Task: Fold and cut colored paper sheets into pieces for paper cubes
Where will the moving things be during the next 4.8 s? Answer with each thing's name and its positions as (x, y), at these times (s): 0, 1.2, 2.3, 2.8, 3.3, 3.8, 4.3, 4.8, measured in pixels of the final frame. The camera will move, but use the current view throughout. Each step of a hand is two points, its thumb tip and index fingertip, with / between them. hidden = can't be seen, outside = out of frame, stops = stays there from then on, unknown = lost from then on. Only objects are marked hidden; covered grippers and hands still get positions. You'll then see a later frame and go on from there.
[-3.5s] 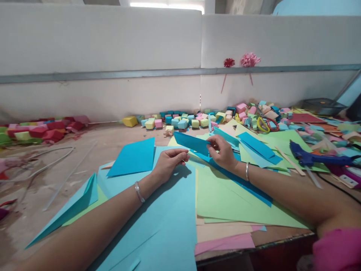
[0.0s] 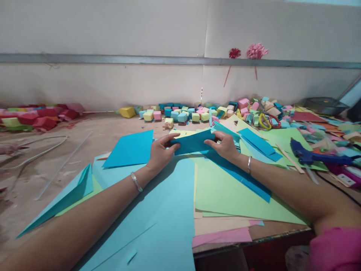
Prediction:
creased teal paper square: (192, 142) (195, 146) (194, 157) (194, 157) (193, 157) (197, 157) stops
left hand: (181, 145)/(179, 135) (178, 144)/(181, 141) (180, 153)/(184, 152) (177, 151)/(183, 151) (179, 155)/(189, 152) (199, 148)/(193, 152) (197, 166)/(192, 154) (195, 168)/(201, 156)
right hand: (205, 141)/(215, 144) (211, 135)/(213, 140) (209, 147)/(209, 149) (210, 146)/(210, 149) (208, 148)/(209, 150) (208, 148)/(208, 149) (208, 147)/(209, 149) (208, 145)/(206, 146)

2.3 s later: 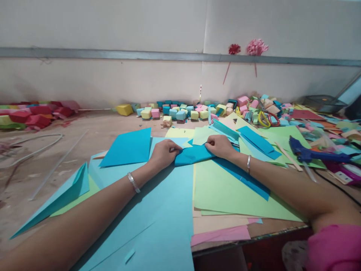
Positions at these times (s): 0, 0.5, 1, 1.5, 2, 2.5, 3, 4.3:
left hand: (179, 151)/(183, 150) (176, 149)/(181, 149) (178, 153)/(187, 150) (197, 146)/(191, 151) (196, 164)/(190, 152) (194, 167)/(200, 154) (193, 166)/(201, 154) (183, 171)/(194, 152)
right hand: (208, 145)/(208, 147) (208, 144)/(209, 147) (207, 146)/(207, 148) (207, 145)/(207, 147) (207, 145)/(208, 147) (207, 143)/(205, 144) (216, 172)/(214, 178) (219, 169)/(217, 174)

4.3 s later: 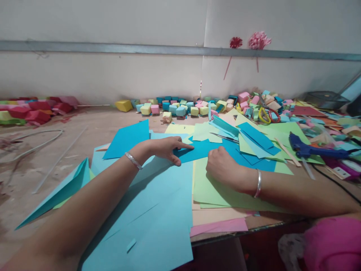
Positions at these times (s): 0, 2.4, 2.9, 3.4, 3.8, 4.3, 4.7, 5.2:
creased teal paper square: (196, 151) (169, 168) (170, 169) (176, 167) (183, 161) (178, 162) (178, 163) (175, 164)
teal paper sheet: (129, 139) (129, 139) (129, 139) (129, 139) (129, 139) (129, 139) (87, 151) (143, 143)
light blue folded paper triangle: (65, 188) (65, 188) (65, 188) (65, 188) (65, 188) (65, 188) (52, 207) (116, 188)
light green folded paper triangle: (85, 184) (85, 184) (85, 184) (85, 184) (85, 184) (85, 184) (85, 184) (141, 184)
right hand: (218, 165)/(216, 169) (195, 165)/(193, 169) (192, 161)/(190, 162) (195, 179)/(194, 178) (192, 179)/(191, 177) (192, 173)/(196, 174) stops

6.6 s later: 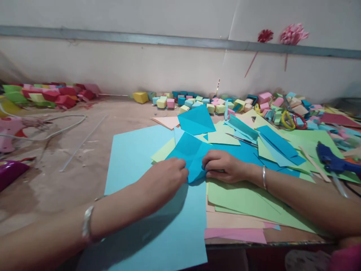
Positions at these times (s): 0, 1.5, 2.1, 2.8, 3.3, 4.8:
creased teal paper square: (190, 156) (187, 157) (186, 156) (188, 156) (188, 155) (198, 153)
left hand: (179, 179)/(178, 184) (189, 199)/(187, 197) (187, 191)/(196, 187) (192, 190)/(194, 185) (197, 203)/(193, 189) (180, 177)/(184, 179)
right hand: (208, 177)/(210, 176) (204, 168)/(211, 170) (202, 167)/(210, 169) (211, 169)/(217, 165) (211, 168)/(216, 165) (212, 176)/(210, 174)

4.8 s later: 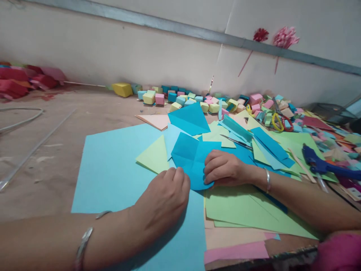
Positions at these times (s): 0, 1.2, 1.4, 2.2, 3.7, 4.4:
left hand: (172, 189)/(178, 190) (187, 202)/(186, 191) (186, 202)/(186, 191) (189, 202)/(187, 189) (194, 214)/(190, 187) (195, 225)/(184, 205)
right hand: (211, 187)/(208, 184) (203, 166)/(210, 169) (204, 167)/(210, 169) (202, 168)/(209, 169) (225, 185)/(224, 188) (224, 184)/(225, 189)

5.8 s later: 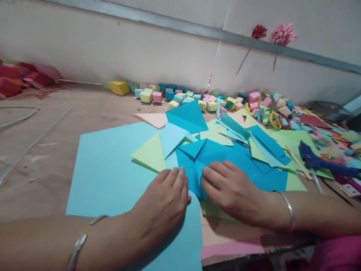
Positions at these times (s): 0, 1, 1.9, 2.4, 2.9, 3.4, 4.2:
left hand: (181, 191)/(186, 183) (181, 197)/(180, 184) (177, 187)/(180, 186) (180, 192)/(182, 188) (177, 190)/(180, 187) (175, 192)/(182, 189) (181, 191)/(184, 187)
right hand: (208, 186)/(210, 190) (201, 169)/(210, 172) stops

